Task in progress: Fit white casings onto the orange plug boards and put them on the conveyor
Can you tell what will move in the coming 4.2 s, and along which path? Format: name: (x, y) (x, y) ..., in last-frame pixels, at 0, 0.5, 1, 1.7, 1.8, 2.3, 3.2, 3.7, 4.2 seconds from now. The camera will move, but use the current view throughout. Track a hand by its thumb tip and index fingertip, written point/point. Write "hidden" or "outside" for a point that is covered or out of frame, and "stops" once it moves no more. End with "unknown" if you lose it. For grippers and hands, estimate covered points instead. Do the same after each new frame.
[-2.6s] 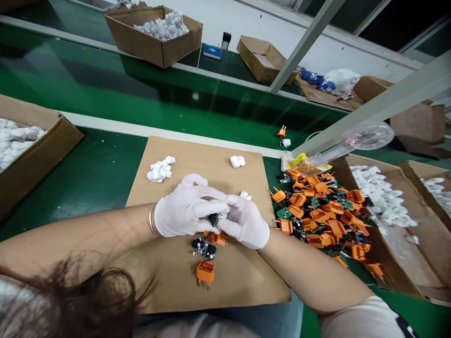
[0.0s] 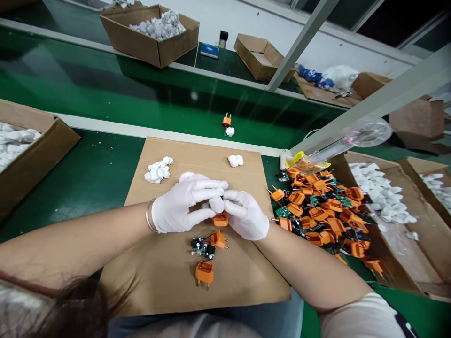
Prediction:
left hand: (213, 208)/(227, 194) (213, 202)/(230, 186) (219, 205)/(227, 183) (214, 201)/(229, 184) (215, 203)/(227, 185) (218, 203)/(226, 189) (225, 207)/(227, 188) (218, 204)/(224, 187) (223, 209)/(227, 196)
right hand: (222, 203)/(214, 203) (219, 205)/(214, 202) (219, 190)/(218, 204) (223, 195)/(217, 191) (222, 196)/(218, 190) (220, 200)/(222, 199) (221, 192)/(221, 209) (221, 195)/(216, 194) (220, 199)/(215, 202)

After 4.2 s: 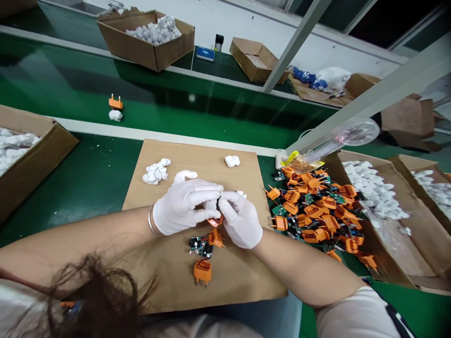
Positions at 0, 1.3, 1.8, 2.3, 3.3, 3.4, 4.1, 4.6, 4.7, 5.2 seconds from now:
white casing: (211, 205) (206, 217) hidden hidden (210, 205) (210, 202) (214, 200) (211, 200) (211, 200) (213, 204)
left hand: (220, 208)/(223, 196) (218, 216)/(223, 213) (218, 219)/(213, 220) (221, 219)/(214, 218) (217, 207)/(227, 194) (218, 207)/(226, 188) (220, 204)/(223, 186) (213, 202)/(229, 188) stops
right hand: (216, 199)/(211, 202) (206, 215)/(212, 226) (199, 220)/(205, 223) (195, 222)/(212, 220) (213, 194)/(207, 208) (215, 194)/(209, 205) (216, 187)/(220, 210) (223, 196)/(216, 192) (221, 196)/(215, 191) (220, 196)/(209, 196)

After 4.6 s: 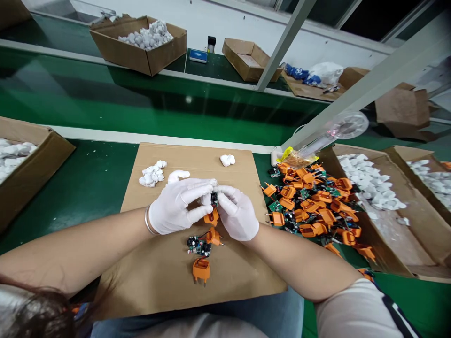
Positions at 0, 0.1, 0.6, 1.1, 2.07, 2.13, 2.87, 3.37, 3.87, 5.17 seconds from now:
orange plug with circuit board: (212, 209) (214, 209) (212, 212) (205, 212) (206, 219) (206, 220) (194, 203) (180, 166) hidden (90, 117)
white casing: (206, 199) (206, 199) (207, 202) (203, 201) (206, 206) (205, 208) (196, 189) hidden hidden (98, 119)
white casing: (236, 193) (236, 193) (236, 193) (236, 193) (236, 193) (236, 193) (229, 184) (225, 179) (217, 184) (219, 196)
left hand: (208, 201)/(221, 186) (209, 202)/(221, 186) (210, 204)/(221, 188) (207, 200)/(213, 189) (207, 207)/(217, 198) (207, 208)/(219, 199) (199, 191)/(208, 174) (201, 159)/(195, 152) unknown
right hand: (217, 194)/(211, 191) (216, 194)/(211, 190) (215, 194)/(205, 196) (204, 197)/(200, 196) (194, 215)/(205, 206) (193, 217)/(207, 207) (216, 198)/(217, 177) (228, 193)/(219, 184) (219, 183)/(210, 183) (214, 184)/(218, 176)

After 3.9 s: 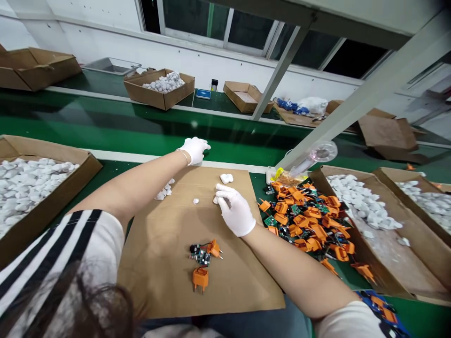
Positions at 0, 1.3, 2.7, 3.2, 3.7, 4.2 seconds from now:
orange plug with circuit board: (206, 249) (206, 249) (206, 249) (206, 249) (208, 228) (210, 208)
white casing: (217, 199) (218, 209) (214, 207) (222, 187) (219, 207) (216, 198)
right hand: (219, 198)/(211, 198) (214, 198)/(218, 192) (219, 229)/(206, 193) (226, 195)/(229, 188) (220, 198)/(222, 194) (217, 203)/(224, 197)

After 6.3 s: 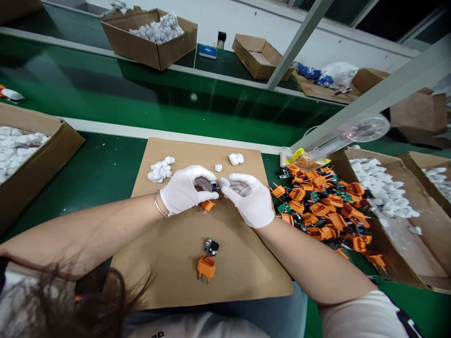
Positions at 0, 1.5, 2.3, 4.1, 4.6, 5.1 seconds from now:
orange plug with circuit board: (210, 195) (212, 201) (213, 216) (225, 207) (224, 211) (222, 217)
white casing: (224, 184) (216, 201) (207, 204) (218, 207) (218, 202) (219, 197)
left hand: (220, 197)/(214, 182) (226, 208)/(236, 189) (224, 215)/(227, 197) (219, 215)/(221, 207) unknown
right hand: (220, 187)/(228, 179) (214, 202)/(219, 201) (223, 209)/(218, 201) (215, 221)/(215, 206) unknown

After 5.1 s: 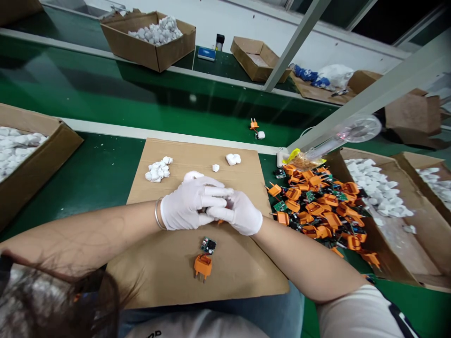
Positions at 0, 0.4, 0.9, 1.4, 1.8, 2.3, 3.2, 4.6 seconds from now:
orange plug with circuit board: (218, 215) (219, 202) (217, 201) (217, 204) (216, 204) (218, 203) (225, 209) (212, 205)
left hand: (222, 208)/(228, 208) (213, 195)/(222, 184) (215, 192)/(226, 176) (219, 196)/(226, 185) (214, 196)/(223, 187) (211, 194)/(223, 179) unknown
right hand: (204, 213)/(202, 209) (223, 193)/(215, 184) (218, 194)/(213, 184) (218, 196)/(215, 190) (216, 196)/(212, 190) (222, 192)/(216, 187) (226, 188)/(220, 207) (213, 198)/(207, 197)

